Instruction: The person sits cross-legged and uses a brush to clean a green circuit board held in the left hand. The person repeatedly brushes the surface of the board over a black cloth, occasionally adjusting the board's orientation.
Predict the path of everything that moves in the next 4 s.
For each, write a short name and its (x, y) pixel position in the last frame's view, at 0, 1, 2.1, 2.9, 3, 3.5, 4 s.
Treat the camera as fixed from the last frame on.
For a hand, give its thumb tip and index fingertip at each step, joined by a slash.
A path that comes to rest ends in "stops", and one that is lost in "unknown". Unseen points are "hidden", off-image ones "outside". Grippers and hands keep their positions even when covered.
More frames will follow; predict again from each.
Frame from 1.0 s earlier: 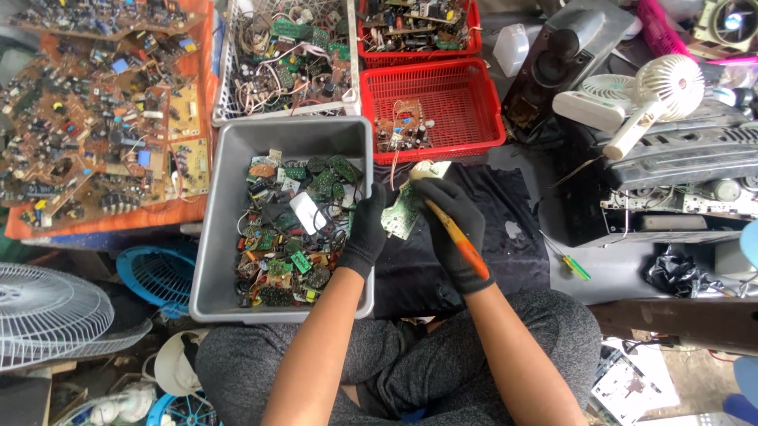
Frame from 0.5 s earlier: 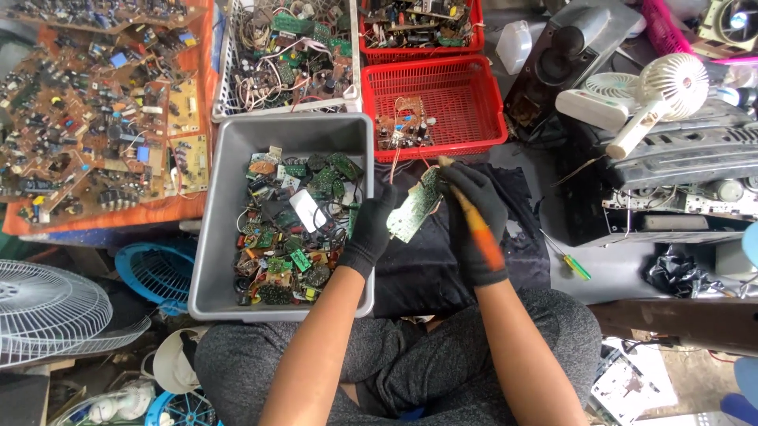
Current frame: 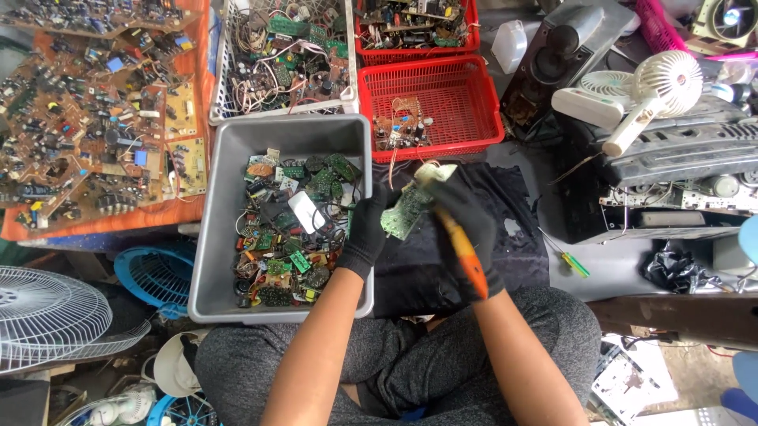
green circuit board with wires: (411, 204) (412, 194) (413, 185) (412, 193) (414, 189) (414, 192) (412, 197)
orange-handled brush: (457, 241) (473, 204) (449, 224) (469, 220) (457, 220) (471, 213) (474, 226)
left hand: (385, 210)/(382, 187) (373, 186)/(383, 219) (386, 201)/(382, 171) (368, 184)/(393, 194) (372, 181)/(391, 206) (374, 182)/(382, 212) (382, 208)/(377, 186)
right hand: (435, 212)/(428, 189) (414, 208)/(425, 196) (397, 237)/(408, 223) (399, 221)/(416, 208) (395, 239)/(409, 219) (408, 221)/(422, 205) (432, 223)/(427, 203)

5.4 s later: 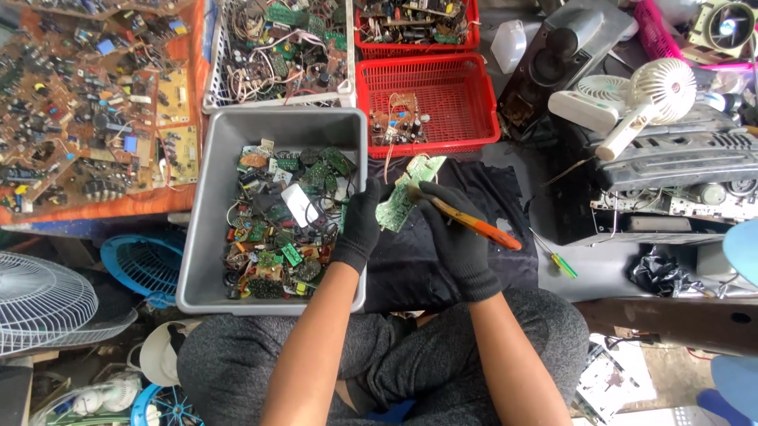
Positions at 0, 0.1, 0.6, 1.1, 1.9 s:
left hand: (382, 203)/(376, 175) (378, 207)/(377, 177) (361, 182)/(376, 211) (366, 182)/(376, 216) (373, 214)/(374, 187)
right hand: (413, 202)/(419, 186) (417, 201)/(421, 187) (421, 196)/(426, 185) (431, 189)/(438, 176) (423, 203)/(430, 182)

